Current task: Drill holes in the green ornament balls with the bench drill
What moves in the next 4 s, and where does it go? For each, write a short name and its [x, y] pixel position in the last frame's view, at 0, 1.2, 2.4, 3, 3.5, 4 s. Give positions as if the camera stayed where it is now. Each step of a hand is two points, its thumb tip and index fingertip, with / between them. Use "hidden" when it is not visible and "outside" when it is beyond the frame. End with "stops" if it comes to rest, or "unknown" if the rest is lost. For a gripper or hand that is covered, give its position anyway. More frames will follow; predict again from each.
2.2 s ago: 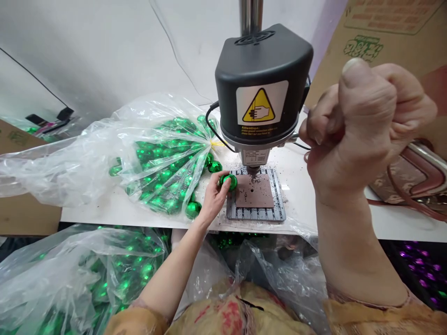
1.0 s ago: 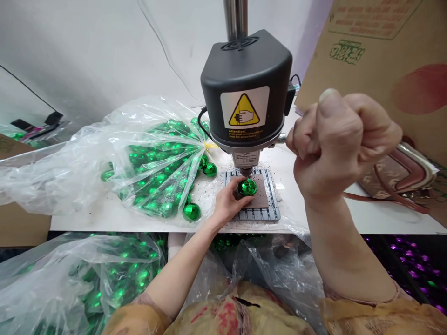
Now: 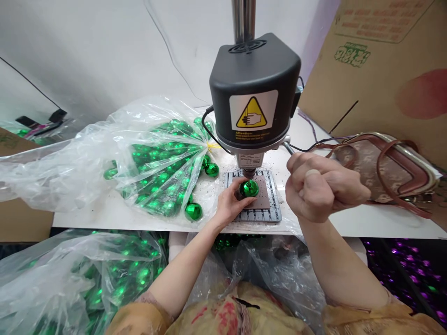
green ornament ball: hidden hidden [233, 178] [246, 186] [248, 190] [250, 189]
metal drill feed lever: [291, 152] [294, 146] stops
left hand: [255, 198]/[247, 181] [235, 265]/[250, 251] [232, 176]/[230, 167] [250, 192]/[245, 178] [254, 195]/[247, 181] [256, 196]/[247, 181]
right hand: [297, 176]/[318, 194] [334, 77]/[333, 130] [335, 80]/[327, 137] [337, 78]/[330, 136] [345, 73]/[332, 136] [330, 108]/[332, 156]

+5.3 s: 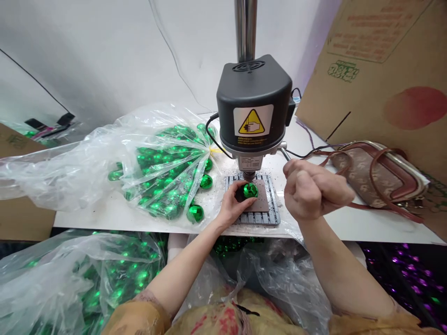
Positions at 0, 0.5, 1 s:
metal drill feed lever: [287, 157] [289, 148] [291, 147]
left hand: [256, 197]/[248, 184] [240, 199]/[236, 189] [204, 235]/[201, 258]
right hand: [293, 173]/[308, 194] [312, 104]/[315, 150] [312, 101]/[314, 147]

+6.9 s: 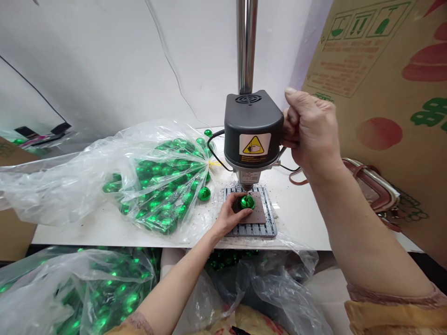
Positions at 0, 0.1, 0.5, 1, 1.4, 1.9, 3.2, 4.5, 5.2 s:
green ornament ball: [204, 195] [204, 195] [204, 195] [204, 195] [204, 195] [204, 195] [198, 191] [247, 202] [248, 202]
metal drill feed lever: hidden [284, 149] [282, 164] [280, 168] [280, 172] [281, 175] [279, 162] [286, 161] [284, 167]
left hand: [252, 210]/[245, 195] [252, 210]/[245, 195] [251, 210]/[244, 196] [251, 210]/[245, 197] [251, 211]/[246, 196] [252, 210]/[245, 197] [204, 203]/[213, 193] [250, 210]/[245, 194] [253, 210]/[245, 196]

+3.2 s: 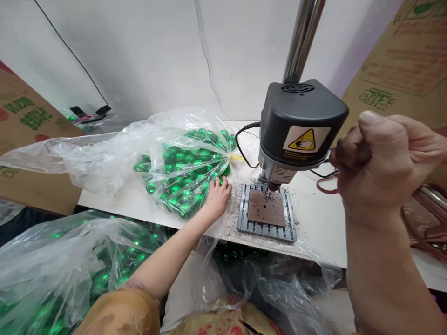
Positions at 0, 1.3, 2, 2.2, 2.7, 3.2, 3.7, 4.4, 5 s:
green ornament ball: [219, 181] [271, 200] [272, 200] [272, 201] [272, 200] [272, 200] hidden hidden hidden
green ornament ball: hidden hidden hidden hidden hidden hidden hidden [226, 163] [261, 192]
metal drill feed lever: [330, 160] [341, 160] [335, 167] [331, 168] [326, 172] [332, 166] [334, 162] stops
left hand: [222, 194]/[232, 185] [270, 209]/[266, 191] [274, 209]/[266, 194] [273, 210]/[266, 194] [273, 210]/[266, 194] [274, 210]/[267, 194] [246, 277]/[251, 261] [230, 174]/[232, 167] [264, 198]/[258, 183]
right hand: [361, 118]/[368, 158] [370, 113]/[364, 158] [359, 161]/[359, 199] [351, 170]/[361, 204] [333, 190]/[353, 216] [349, 154]/[363, 189] [362, 123]/[366, 163] [367, 122]/[363, 165] [369, 121]/[367, 164]

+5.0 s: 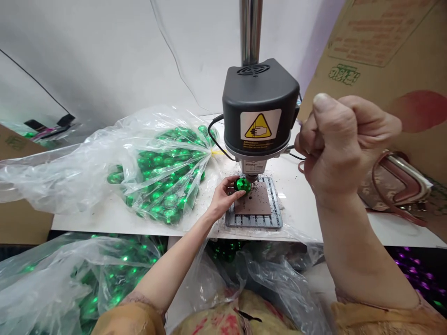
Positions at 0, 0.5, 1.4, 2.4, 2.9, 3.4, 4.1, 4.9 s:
green ornament ball: [243, 185] [250, 191] [253, 193] [253, 194] [243, 233] hidden hidden hidden
green ornament ball: hidden hidden hidden hidden hidden hidden [230, 188] [246, 189]
metal drill feed lever: [295, 147] [297, 147] [296, 154] [293, 163] [296, 148] [292, 149] [296, 148] [300, 149]
left hand: [246, 191]/[240, 177] [255, 199]/[247, 184] [257, 202]/[248, 186] [257, 202]/[249, 187] [249, 237]/[245, 224] [215, 205]/[222, 203] [229, 186]/[225, 179] [249, 194]/[243, 180]
right hand: [317, 100]/[324, 147] [319, 100]/[326, 146] [313, 142]/[322, 178] [293, 183]/[319, 205] [316, 98]/[323, 144] [318, 102]/[326, 146] [314, 107]/[321, 149] [319, 108]/[324, 151]

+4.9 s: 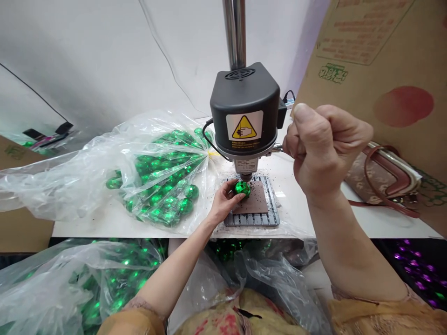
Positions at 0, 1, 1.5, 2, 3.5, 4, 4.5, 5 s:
metal drill feed lever: [284, 148] [283, 152] [282, 157] [282, 149] [286, 150] [287, 148] [285, 156] [285, 156]
clear plastic collection bag: [265, 274] [265, 274] [265, 274] [265, 274] [309, 315] [303, 326] [289, 319] [289, 319]
left hand: [245, 194]/[239, 180] [253, 200]/[245, 186] [253, 200]/[245, 186] [253, 199]/[245, 186] outside [252, 322]/[257, 285] [215, 309]/[220, 291] [207, 201]/[214, 194]
right hand: [296, 110]/[306, 149] [295, 150]/[309, 183] [285, 172]/[306, 193] [296, 133]/[302, 170] [297, 84]/[316, 124] [289, 83]/[307, 122] [288, 97]/[300, 132] [288, 104]/[301, 137]

